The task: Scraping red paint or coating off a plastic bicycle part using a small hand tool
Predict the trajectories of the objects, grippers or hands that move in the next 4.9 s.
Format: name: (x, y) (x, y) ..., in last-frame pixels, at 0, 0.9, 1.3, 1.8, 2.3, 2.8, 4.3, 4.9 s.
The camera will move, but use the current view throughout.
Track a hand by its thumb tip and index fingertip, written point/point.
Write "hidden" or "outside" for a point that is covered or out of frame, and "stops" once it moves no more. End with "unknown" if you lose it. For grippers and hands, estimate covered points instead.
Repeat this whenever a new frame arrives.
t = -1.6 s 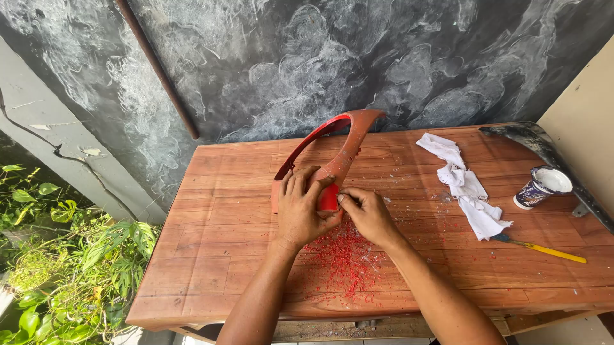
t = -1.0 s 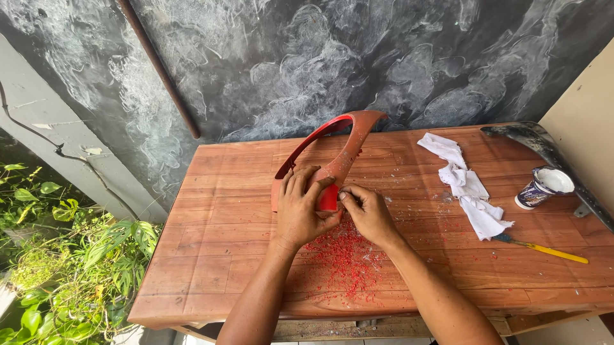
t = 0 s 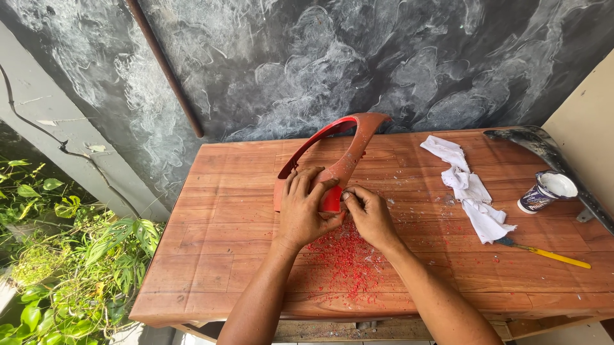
right hand: (348, 194)/(340, 200) (345, 197)/(339, 205) (343, 200)/(337, 208) (347, 198)/(338, 204) (342, 202)/(334, 210) stops

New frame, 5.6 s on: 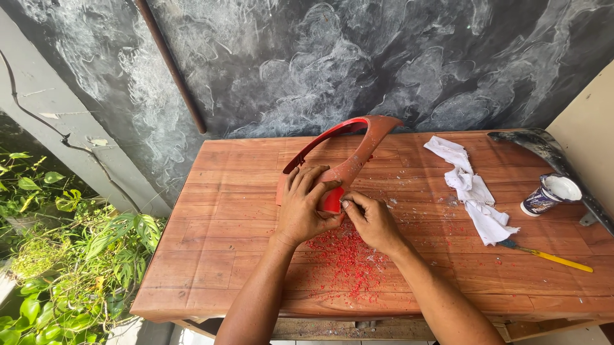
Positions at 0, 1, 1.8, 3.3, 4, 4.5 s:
small scraper blade: (344, 201) (345, 206) (343, 207) (349, 203) (351, 188) (352, 189)
left hand: (343, 215)/(340, 184) (346, 216)/(341, 186) (345, 215)/(340, 186) (338, 216)/(337, 167) (348, 210)/(341, 168) (349, 208)/(343, 172)
right hand: (348, 202)/(340, 207) (347, 206)/(342, 213) (346, 206)/(339, 213) (347, 206)/(343, 208) (353, 185)/(347, 188) (356, 188)/(348, 192)

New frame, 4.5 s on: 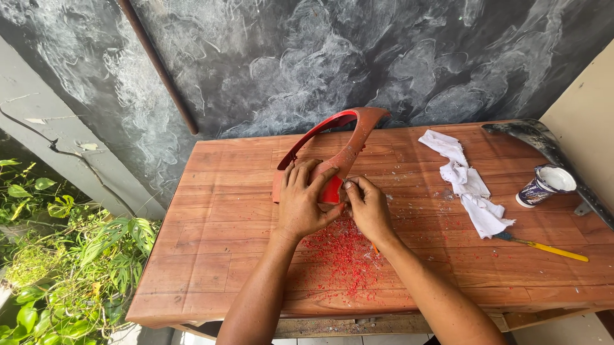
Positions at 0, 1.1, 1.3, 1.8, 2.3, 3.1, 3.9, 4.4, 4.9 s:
right hand: (350, 184)/(342, 189) (347, 185)/(340, 187) (347, 184)/(340, 188) (348, 186)/(340, 191) (349, 186)/(342, 189) (346, 190)/(338, 195) (348, 191)/(340, 196) (348, 189)/(340, 190) (344, 197)/(336, 201)

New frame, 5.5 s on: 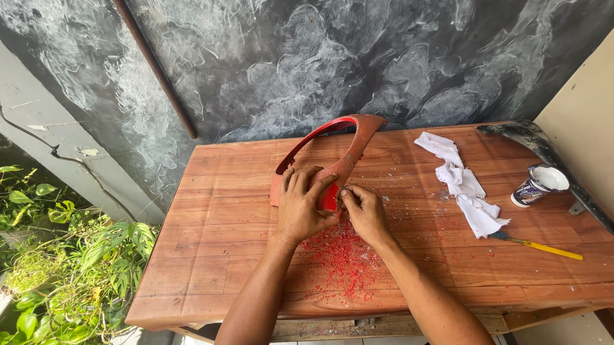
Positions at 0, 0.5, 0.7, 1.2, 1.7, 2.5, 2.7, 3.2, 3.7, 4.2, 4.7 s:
small scraper blade: (343, 192) (343, 192) (343, 191) (342, 194) (343, 193) (363, 219) (356, 190) (357, 200) (356, 205) (359, 205) (362, 207)
left hand: (341, 213)/(334, 177) (338, 212)/(333, 177) (338, 212)/(334, 177) (337, 214)/(334, 176) (339, 213)/(335, 178) (335, 218)/(327, 169) (330, 206)/(323, 173) (323, 210)/(321, 173) (328, 218)/(324, 172) (328, 214)/(326, 173) (334, 218)/(331, 172)
right hand: (346, 191)/(337, 196) (345, 191)/(336, 194) (346, 191)/(338, 195) (344, 196)/(336, 200) (346, 192)/(337, 199) (351, 198)/(342, 195) (357, 196)/(346, 186) (347, 206)/(335, 199) (345, 212)/(333, 210) (345, 211)/(335, 211) (347, 213)/(341, 214)

